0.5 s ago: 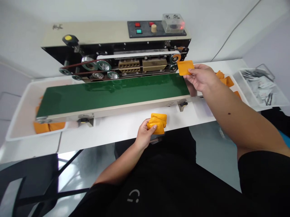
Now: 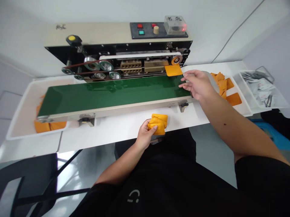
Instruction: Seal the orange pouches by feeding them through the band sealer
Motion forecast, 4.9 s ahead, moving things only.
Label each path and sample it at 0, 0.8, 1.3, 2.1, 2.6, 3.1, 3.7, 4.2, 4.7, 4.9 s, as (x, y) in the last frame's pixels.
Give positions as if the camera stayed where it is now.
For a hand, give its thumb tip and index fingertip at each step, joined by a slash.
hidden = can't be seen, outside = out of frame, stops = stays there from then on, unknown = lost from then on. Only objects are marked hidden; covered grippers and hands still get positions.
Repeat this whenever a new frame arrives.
orange pouch: hidden (171, 122) (173, 117) (182, 69) (87, 78) stops
orange pouch: hidden hidden hidden hidden hidden (173, 120) (195, 87) (188, 69) (171, 70) (171, 70)
small stack of orange pouches: (158, 124) (165, 130) (163, 126) (159, 121) (160, 121) (165, 126) (160, 125) (159, 123) stops
left hand: (157, 125)/(155, 121) (167, 129)/(165, 123) (164, 126)/(162, 123) (157, 123)/(156, 121) (158, 122)/(157, 120) (168, 125)/(165, 121) (162, 122)/(160, 120) (160, 121)/(159, 118) (159, 121)/(157, 119) (157, 118)/(157, 117)
right hand: (182, 75)/(185, 74) (175, 121)/(174, 123) (175, 117)/(175, 116) (186, 73)/(185, 70) (187, 90)/(188, 89) (173, 119)/(173, 119) (194, 90)/(198, 89) (189, 72)/(194, 71) (183, 70)/(188, 72) (184, 93)/(189, 91)

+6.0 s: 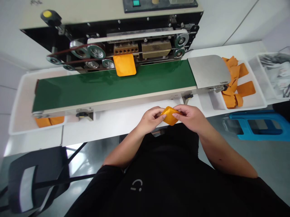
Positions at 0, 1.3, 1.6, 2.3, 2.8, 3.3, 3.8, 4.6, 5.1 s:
small stack of orange pouches: (170, 116) (169, 57) (169, 57) (169, 57) (169, 57) (169, 57) (169, 57) hidden hidden
bunch of orange pouches: hidden hidden hidden hidden (237, 75) hidden hidden (177, 126) (173, 124)
left hand: (168, 115)/(168, 112) (156, 113)/(157, 112) (158, 115)/(158, 114) (158, 115)/(158, 114) (159, 115)/(159, 114) (159, 116)/(159, 114) (159, 116)/(159, 115) (177, 122)/(175, 118) (172, 120)/(167, 113)
right hand: (173, 113)/(172, 110) (224, 67)/(229, 60) unknown

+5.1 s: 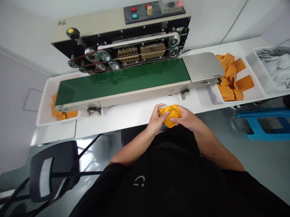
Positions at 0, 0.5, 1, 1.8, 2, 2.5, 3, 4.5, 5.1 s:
bunch of orange pouches: (170, 116) (168, 116) (164, 115) (157, 114) (157, 113) (157, 111) (156, 112) (165, 115) (162, 114)
orange pouch: hidden hidden hidden (162, 102) (170, 85) (183, 48) (170, 52) (73, 71) (73, 71)
orange pouch: hidden hidden hidden hidden hidden hidden hidden (177, 101) (181, 86)
left hand: (169, 110)/(165, 106) (165, 110)/(164, 110) (158, 109)/(158, 110) (158, 109)/(156, 109) (157, 109)/(155, 108) (156, 108)/(155, 107) (156, 107)/(154, 107) (167, 112)/(164, 107) (164, 111)/(161, 108)
right hand: (169, 119)/(169, 111) (171, 122)/(169, 101) (171, 118)/(171, 100) (171, 108)/(174, 104) (178, 96)/(183, 83) (194, 55)/(197, 51) (181, 54)/(183, 52) (181, 103)/(182, 95) (186, 91)/(191, 85)

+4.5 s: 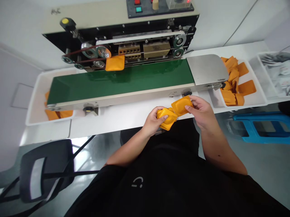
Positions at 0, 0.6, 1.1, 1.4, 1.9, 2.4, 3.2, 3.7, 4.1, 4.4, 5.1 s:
bunch of orange pouches: (167, 118) (163, 117) (160, 116) (159, 116) (160, 114) (165, 114) (164, 115) (164, 115) (163, 116) (162, 115) (161, 114)
orange pouch: (182, 105) (188, 90) (192, 51) (182, 50) (70, 67) (70, 67) (70, 67) (70, 67) (70, 67) (70, 67) hidden
orange pouch: hidden hidden hidden hidden hidden hidden (175, 101) (173, 101) (182, 95) (196, 55) (173, 54)
left hand: (169, 116)/(165, 110) (165, 114)/(162, 110) (161, 113)/(158, 110) (161, 112)/(158, 109) (161, 111)/(158, 107) (166, 110)/(162, 106) (163, 111)/(161, 106) (163, 112)/(160, 107) (163, 113)/(161, 108) (162, 112)/(159, 107) (161, 110)/(158, 106)
right hand: (184, 106)/(185, 98) (190, 94)/(195, 88) (198, 59)/(200, 54) (187, 55)/(188, 52) (184, 94)/(187, 89) (172, 108)/(171, 108) (179, 104)/(181, 97) (175, 107)/(175, 103) (185, 94)/(188, 98) (201, 62)/(201, 60) (189, 56)/(190, 54)

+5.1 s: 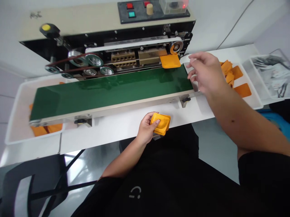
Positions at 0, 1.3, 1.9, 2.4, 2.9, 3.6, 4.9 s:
orange pouch: hidden (179, 113) (180, 116) (193, 60) (177, 60) (148, 67) (148, 67)
left hand: (160, 120)/(157, 114) (158, 118)/(156, 115) (156, 118)/(154, 115) (156, 117)/(154, 115) (155, 117)/(153, 115) (162, 116)/(159, 115) (157, 119)/(156, 117)
right hand: (187, 64)/(188, 61) (180, 113)/(180, 109) (181, 109)/(183, 107) (194, 67)/(195, 58) (183, 62)/(187, 56) (166, 124)/(164, 117) (179, 116)/(181, 111)

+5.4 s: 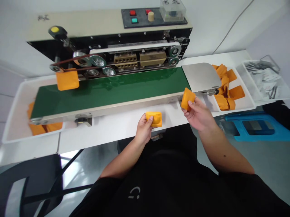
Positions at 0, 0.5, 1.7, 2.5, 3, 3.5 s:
bunch of orange pouches: (154, 119) (154, 119) (162, 113) (165, 114) (190, 70) (180, 60)
orange pouch: (188, 99) (190, 62) (147, 68) stops
left hand: (153, 116)/(152, 116) (152, 115)/(152, 115) (161, 113)/(159, 110) (163, 115)/(159, 117) (157, 116)/(156, 116) (155, 115)/(153, 116)
right hand: (188, 100)/(187, 98) (192, 63)/(193, 66) (173, 114)/(173, 114) (168, 117)/(168, 116) (192, 69)/(194, 76) (183, 62)/(184, 64)

